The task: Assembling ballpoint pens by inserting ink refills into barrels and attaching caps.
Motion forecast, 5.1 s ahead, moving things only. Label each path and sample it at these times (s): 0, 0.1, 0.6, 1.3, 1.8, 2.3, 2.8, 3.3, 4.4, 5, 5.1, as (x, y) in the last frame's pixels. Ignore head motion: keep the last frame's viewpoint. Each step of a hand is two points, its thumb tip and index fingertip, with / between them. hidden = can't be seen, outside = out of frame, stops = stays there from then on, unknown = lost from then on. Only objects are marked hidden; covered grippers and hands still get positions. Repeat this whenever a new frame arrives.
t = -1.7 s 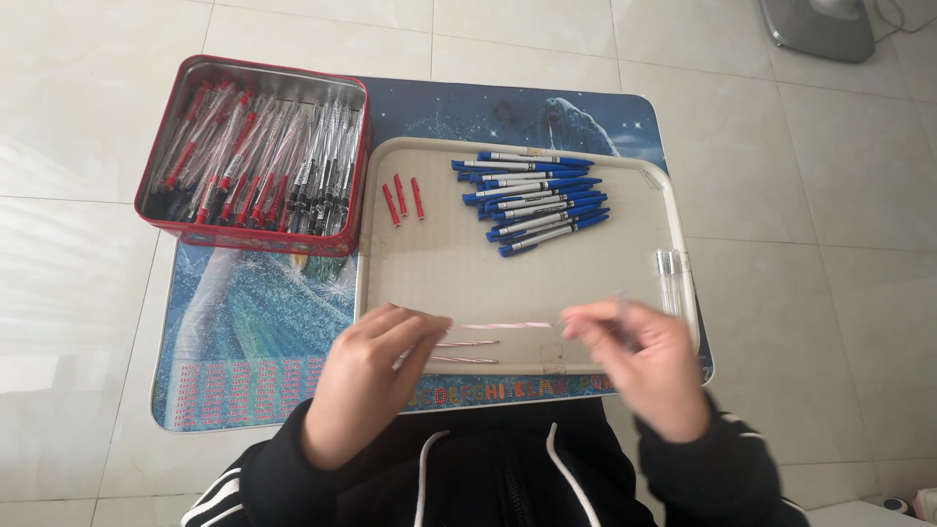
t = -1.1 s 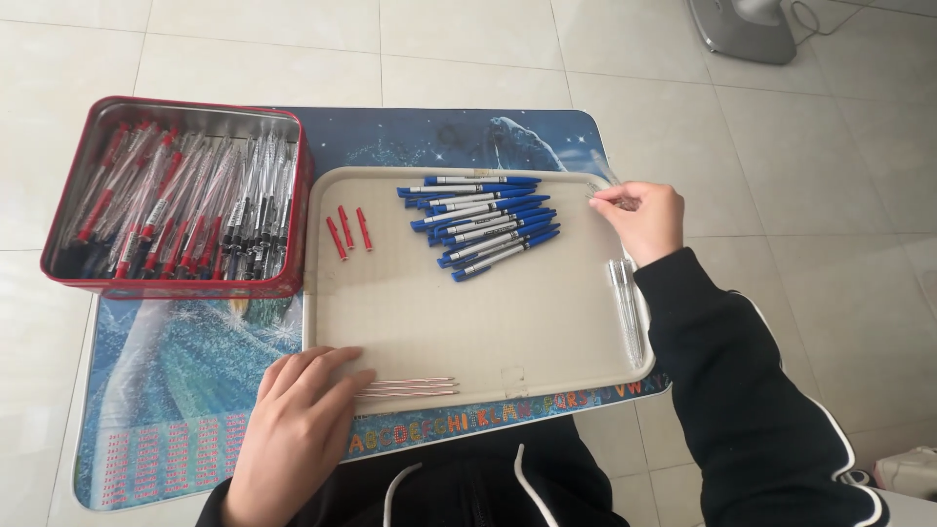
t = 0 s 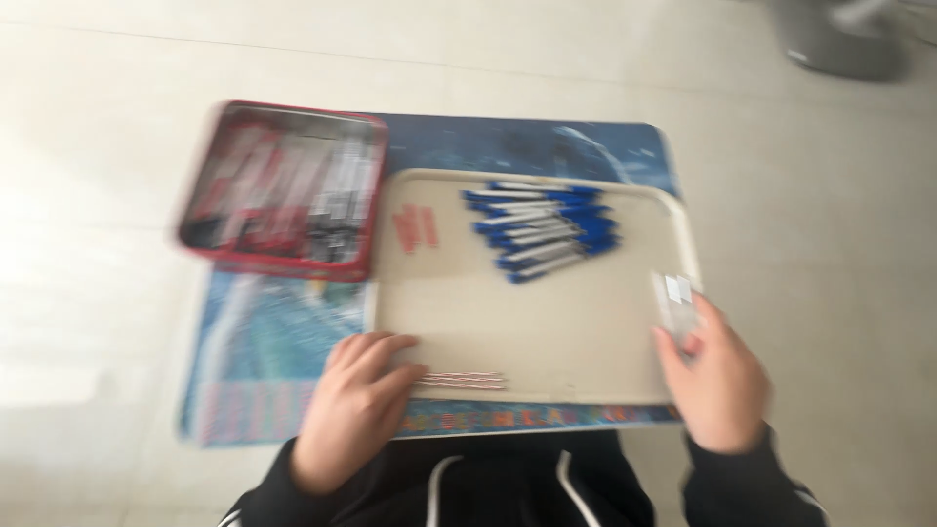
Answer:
clear pen barrel: hidden hidden hidden hidden (572, 374) (596, 382) (603, 384) (611, 361) (634, 360) (729, 349) (721, 320)
red ink refill: hidden hidden hidden hidden hidden hidden hidden hidden (572, 359) (488, 357) (492, 356)
red pen clip: hidden hidden hidden hidden (514, 401) (543, 392) (524, 385) (526, 373) (414, 221) stops
left hand: (404, 373)/(420, 368) (369, 351)/(388, 343) (296, 230)/(272, 234) (277, 220)/(269, 225) (508, 391)/(488, 398) (518, 408)/(514, 395) (508, 386)/(497, 404) (497, 383)/(493, 383) (484, 304)/(488, 289) (474, 374)/(488, 359) (469, 371)/(483, 353)
right hand: (661, 337)/(693, 298) (656, 334)/(689, 298) (596, 352)/(618, 307) (593, 358)/(602, 328) (559, 406)/(539, 375) (575, 395)/(566, 382) (578, 393)/(568, 381) (597, 369)/(584, 361) (605, 368)/(593, 358) (678, 348)/(661, 347) (673, 342)/(653, 343)

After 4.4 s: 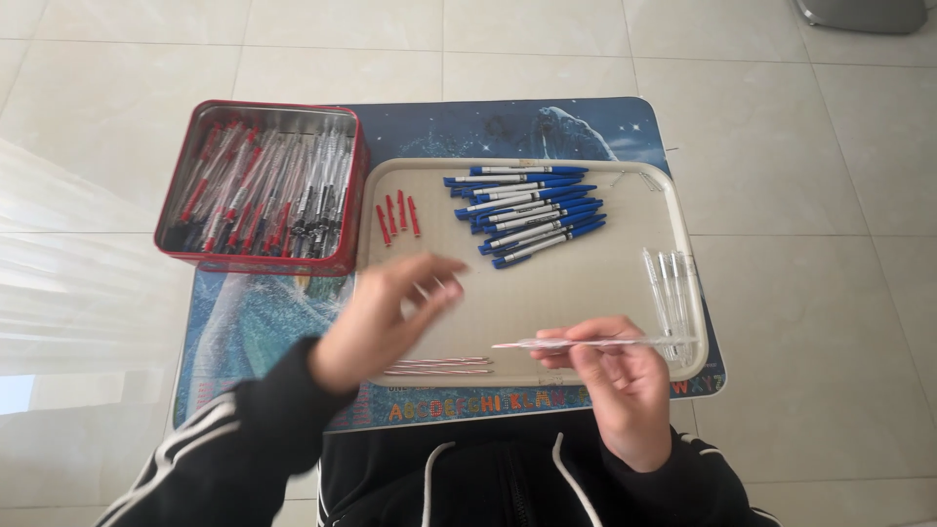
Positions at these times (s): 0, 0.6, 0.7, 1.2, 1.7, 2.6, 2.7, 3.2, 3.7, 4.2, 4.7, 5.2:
clear pen barrel: (608, 343) (697, 329) (690, 299) (672, 302) (688, 210) (659, 297) (654, 294) (644, 294) stops
clear pen barrel: hidden hidden hidden hidden hidden hidden hidden hidden hidden (222, 161) (565, 338) (575, 346)
red ink refill: (556, 344) (473, 345) (476, 345) (445, 351) (451, 361) (443, 357) stops
left hand: (457, 293)/(463, 278) (449, 364)/(463, 348) (443, 361)/(457, 342) (396, 354)/(424, 338) (431, 373)/(437, 357) (430, 367)/(437, 347) (430, 365)/(437, 345) (241, 222)/(222, 231) (254, 221)/(226, 229) (232, 208)/(237, 209) (494, 368)/(490, 346) (494, 370)/(486, 357)
right hand: (577, 352)/(566, 342) (648, 329)/(631, 329) (644, 323)/(625, 324) (628, 296)/(619, 286) (655, 210)/(660, 205) (665, 307)/(670, 293) (659, 306)/(669, 298) (576, 335)/(581, 314) (550, 331)/(551, 320) (545, 340)/(538, 319) (546, 348)/(535, 335) (548, 361)/(543, 347)

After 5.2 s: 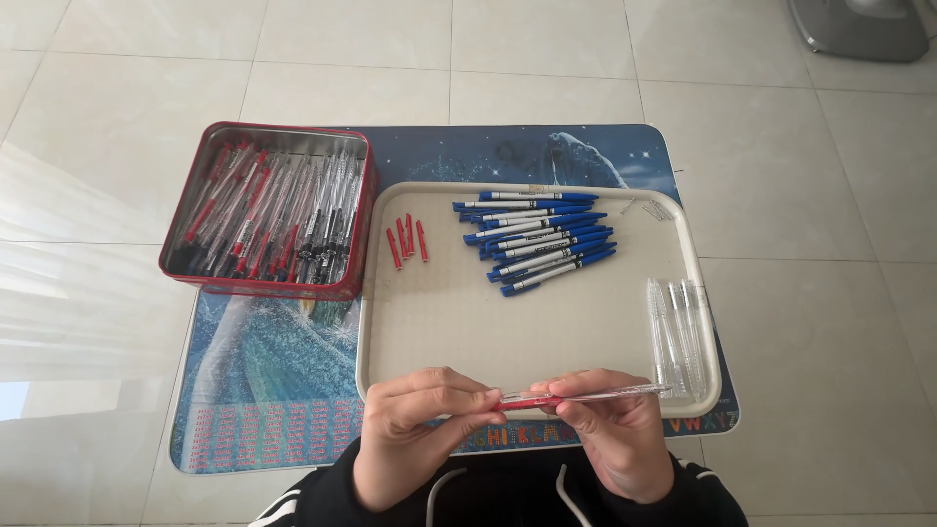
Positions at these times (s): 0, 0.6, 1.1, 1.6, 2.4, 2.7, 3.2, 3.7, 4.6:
clear pen barrel: (589, 395) (602, 379) (612, 378) (615, 386) (586, 378) (616, 360) (703, 237) (729, 258) (652, 333)
red ink refill: hidden (555, 384) (559, 383) (552, 380) (481, 374) (446, 375) (446, 393) stops
red pen clip: (524, 404) (472, 387) (385, 268) (390, 250) stops
left hand: (505, 421)/(496, 406) (447, 397)/(441, 402) (376, 310)/(380, 307) (492, 383)/(513, 356) (436, 383)/(452, 376) (410, 379)/(420, 373) (410, 402)/(438, 390) (413, 398)/(439, 385) (255, 271)/(254, 269)
right hand: (559, 407)/(554, 393) (584, 386)/(580, 375) (598, 387)/(592, 374) (570, 391)/(583, 343) (546, 377)/(535, 366) (583, 361)/(566, 352) (662, 233)/(667, 227) (722, 276)/(729, 267) (654, 342)/(666, 321)

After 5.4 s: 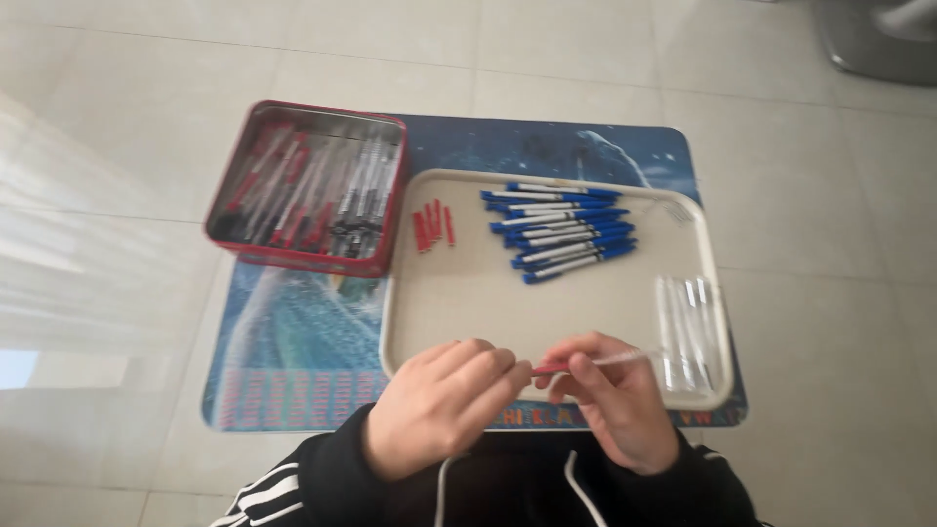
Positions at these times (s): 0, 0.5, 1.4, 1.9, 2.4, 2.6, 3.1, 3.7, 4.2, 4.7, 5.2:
clear pen barrel: (600, 362) (598, 366) (629, 350) (641, 358) (647, 346) (687, 301) (626, 227) (591, 266) (710, 267) (695, 189) (720, 306)
red ink refill: hidden hidden (570, 366) (608, 360) (595, 356) (560, 344) (503, 324) (498, 327) (464, 367) (471, 366) (474, 366)
red pen clip: (548, 369) (544, 386) (496, 349) (440, 211) (439, 216) (439, 216) (439, 216) hidden hidden hidden hidden
left hand: (510, 385)/(525, 365) (522, 392)/(517, 380) (475, 364)/(467, 361) (419, 246)/(425, 249) (529, 363)/(546, 349) (508, 346)/(521, 341) (476, 314)/(494, 306) (478, 321)/(486, 313) (446, 357)/(456, 357) (462, 370)/(463, 355) (464, 367)/(464, 354)
right hand: (573, 365)/(550, 353) (578, 391)/(567, 375) (611, 367)/(602, 353) (606, 365)/(601, 352) (582, 359)/(574, 349) (621, 326)/(605, 325) (605, 297)/(592, 293) (561, 319)/(543, 314) (689, 274)/(694, 265) (667, 222)/(680, 220) (725, 341)/(729, 321)

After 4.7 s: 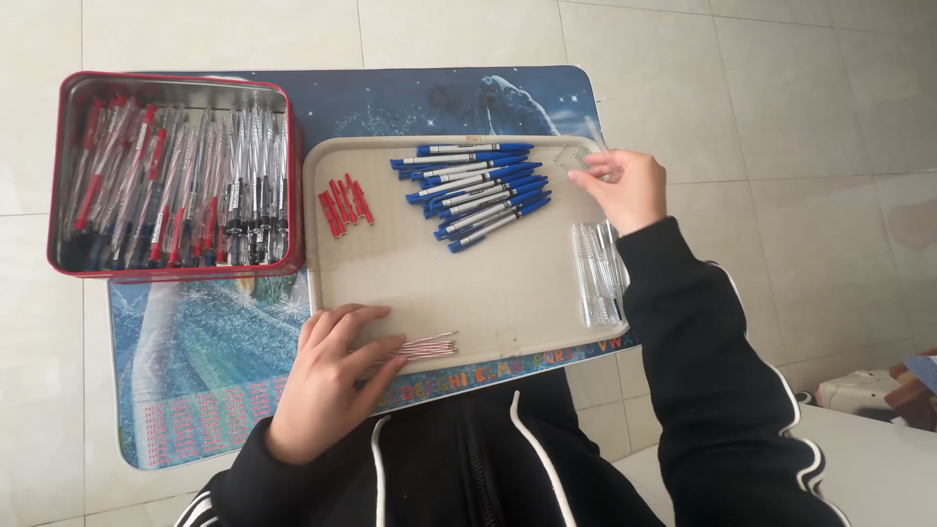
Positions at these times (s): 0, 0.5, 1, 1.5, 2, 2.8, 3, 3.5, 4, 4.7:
clear pen barrel: (599, 151) (624, 256) (623, 271) (623, 271) (623, 271) (623, 271) (623, 271) (623, 271) hidden hidden
clear pen barrel: hidden hidden hidden hidden (545, 330) (549, 344) (551, 345) (557, 307) (591, 316) (702, 300)
red ink refill: hidden hidden hidden hidden hidden hidden hidden (546, 306) (562, 313) (447, 319)
red pen clip: hidden hidden hidden hidden (487, 338) (479, 348) (478, 347) (381, 238) (383, 200) (383, 200)
left hand: (402, 357)/(400, 342) (403, 355)/(401, 341) (176, 235)/(157, 242) (149, 236)/(144, 245) (457, 361)/(463, 343) (455, 358)/(448, 357) (449, 351)/(445, 360) (376, 270)/(369, 269) (429, 245)/(434, 244) (434, 332)/(448, 327)
right hand: (575, 171)/(586, 166) (628, 274)/(631, 254) (612, 270)/(623, 256) (580, 283)/(584, 265) (516, 321)/(490, 322) (531, 341)/(523, 328) (534, 336)/(526, 328) (556, 300)/(551, 296) (561, 309)/(568, 298) (665, 289)/(650, 292)

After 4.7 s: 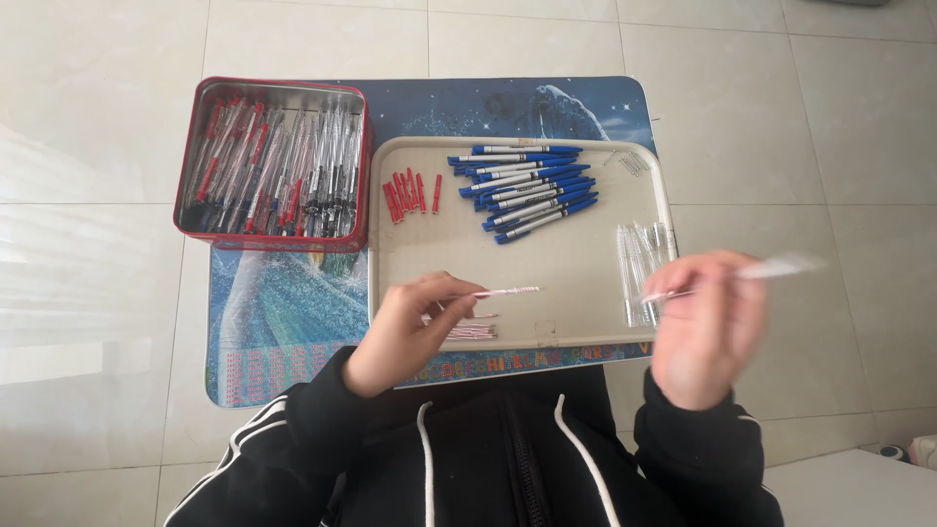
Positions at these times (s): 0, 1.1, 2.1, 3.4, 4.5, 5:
clear pen barrel: (732, 278) (687, 165) (654, 267) (655, 272) hidden hidden
clear pen barrel: hidden hidden hidden (593, 313) (600, 294) (615, 289)
red ink refill: (488, 294) (446, 295) (437, 296) (476, 294) stops
red pen clip: hidden hidden hidden (539, 326) (509, 309) (391, 208)
left hand: (475, 304)/(488, 301) (420, 309)/(430, 300) (418, 299)/(425, 292) (514, 343)/(510, 330) (468, 324)/(463, 322) (386, 240)/(394, 245)
right hand: (698, 273)/(684, 277) (653, 184)/(657, 176) (660, 266)/(670, 278) (581, 314)/(563, 308) (601, 295)/(583, 288) (615, 290)/(596, 284)

